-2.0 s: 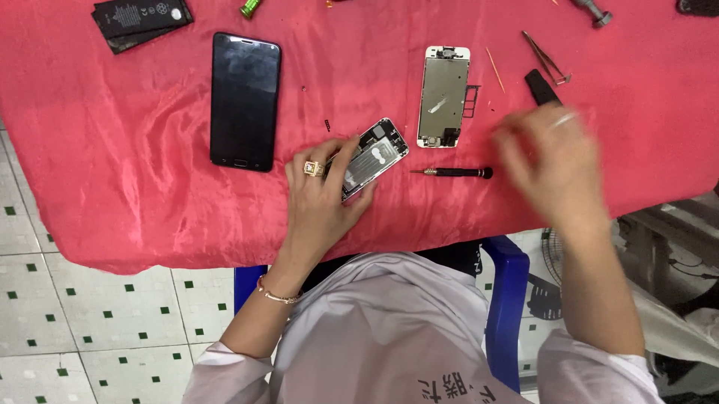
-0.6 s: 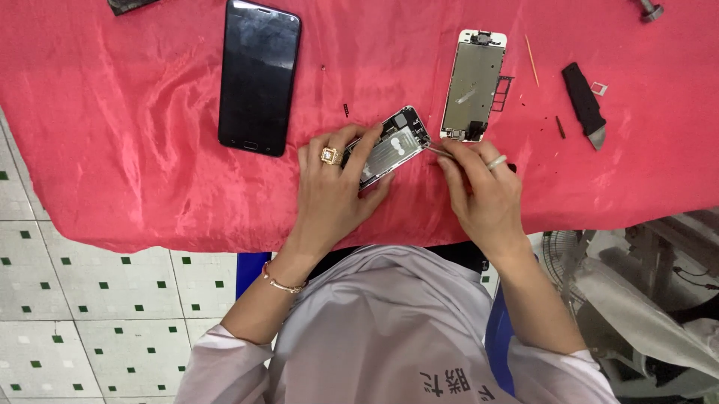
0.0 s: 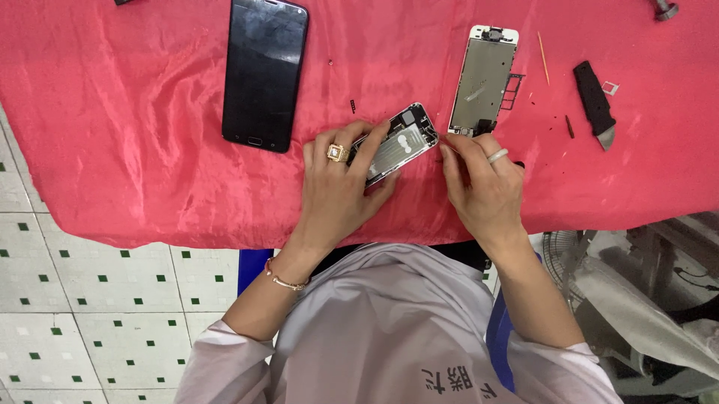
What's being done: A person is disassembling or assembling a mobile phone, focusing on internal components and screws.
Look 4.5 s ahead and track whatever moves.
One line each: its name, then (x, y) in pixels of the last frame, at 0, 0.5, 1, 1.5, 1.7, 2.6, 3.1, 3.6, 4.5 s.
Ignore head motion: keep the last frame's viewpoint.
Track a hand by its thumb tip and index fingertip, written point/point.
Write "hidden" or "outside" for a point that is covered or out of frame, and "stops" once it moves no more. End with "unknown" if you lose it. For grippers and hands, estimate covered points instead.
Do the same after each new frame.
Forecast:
black precision screwdriver: (485, 166) (485, 166) (485, 166) (485, 166) (485, 166) (485, 166) (484, 165) (491, 168) (467, 151)
metal tweezers: (447, 141) (447, 141) (448, 142) (457, 141) (481, 124) (587, 88) (577, 107) stops
right hand: (444, 146)/(446, 138) (446, 146)/(447, 139) (444, 146)/(445, 141) (452, 144)/(454, 139) (481, 129)/(483, 121) (590, 100)/(593, 93) (482, 172)/(489, 158) (488, 175)/(488, 162) (462, 157)/(458, 151)

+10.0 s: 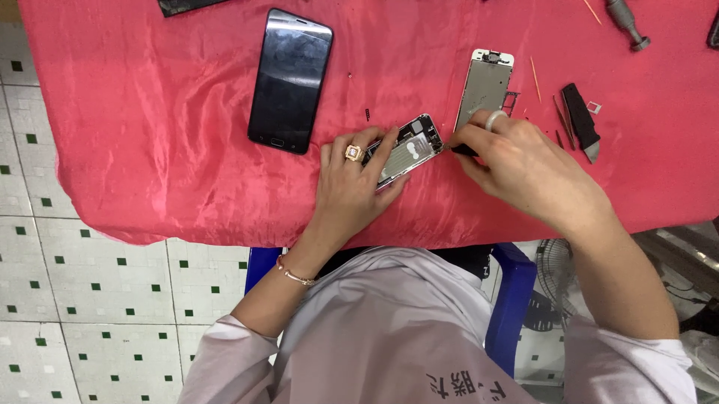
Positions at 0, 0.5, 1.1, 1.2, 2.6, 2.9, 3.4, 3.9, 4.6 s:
opened phone chassis: (404, 150) (404, 151) (402, 152) (402, 152) (396, 135) (406, 145) (406, 151) (407, 180) (407, 178)
black precision screwdriver: (466, 150) (462, 151) hidden hidden (483, 175) stops
metal tweezers: (564, 122) (564, 122) (564, 122) (564, 122) (564, 122) (532, 136) (478, 161) (431, 161) (427, 163)
left hand: (405, 174)/(396, 130) (405, 174)/(397, 130) (403, 174)/(396, 132) (403, 174)/(396, 132) (428, 156)/(381, 99) (412, 159)/(383, 107) (403, 125)/(400, 99) (399, 145)/(388, 132) (398, 142)/(387, 132)
right hand: (462, 158)/(459, 147) (456, 158)/(461, 157) (465, 152)/(457, 157) (466, 151)/(456, 156) (585, 129)/(597, 117) (565, 123)/(577, 119) (483, 159)/(474, 152) (426, 161)/(425, 156) (427, 157)/(421, 153)

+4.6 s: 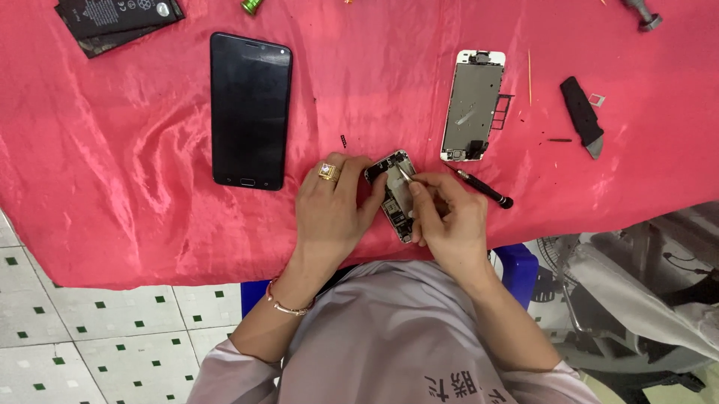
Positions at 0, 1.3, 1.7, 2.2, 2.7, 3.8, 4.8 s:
metal tweezers: (417, 187) (488, 150) (539, 147) (529, 159) stops
left hand: (383, 172)/(369, 164) (385, 179)/(371, 169) (381, 184)/(375, 168) (495, 394)/(469, 371) outside outside (426, 270)/(410, 209)
right hand: (416, 189)/(409, 184) (489, 150)/(494, 143) (543, 153)/(548, 150) (380, 348)/(365, 340) outside/(351, 385) (371, 377)/(370, 373) (490, 208)/(502, 197)

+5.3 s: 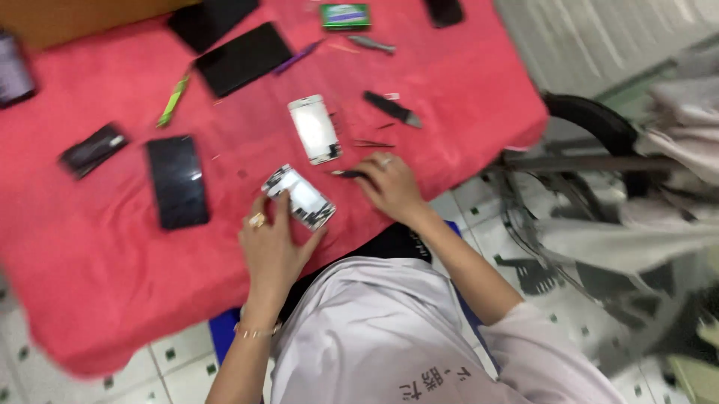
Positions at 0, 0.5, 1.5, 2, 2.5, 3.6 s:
opened phone chassis: (299, 198) (293, 181) (292, 174) stops
left hand: (324, 229)/(286, 192) (305, 217)/(270, 184) (294, 196)/(264, 174) (289, 195)/(261, 175) stops
right hand: (359, 176)/(355, 168) (338, 184)/(331, 179) (321, 171)/(316, 161) (320, 173)/(318, 167) (320, 174)/(320, 167) (319, 166)/(317, 158)

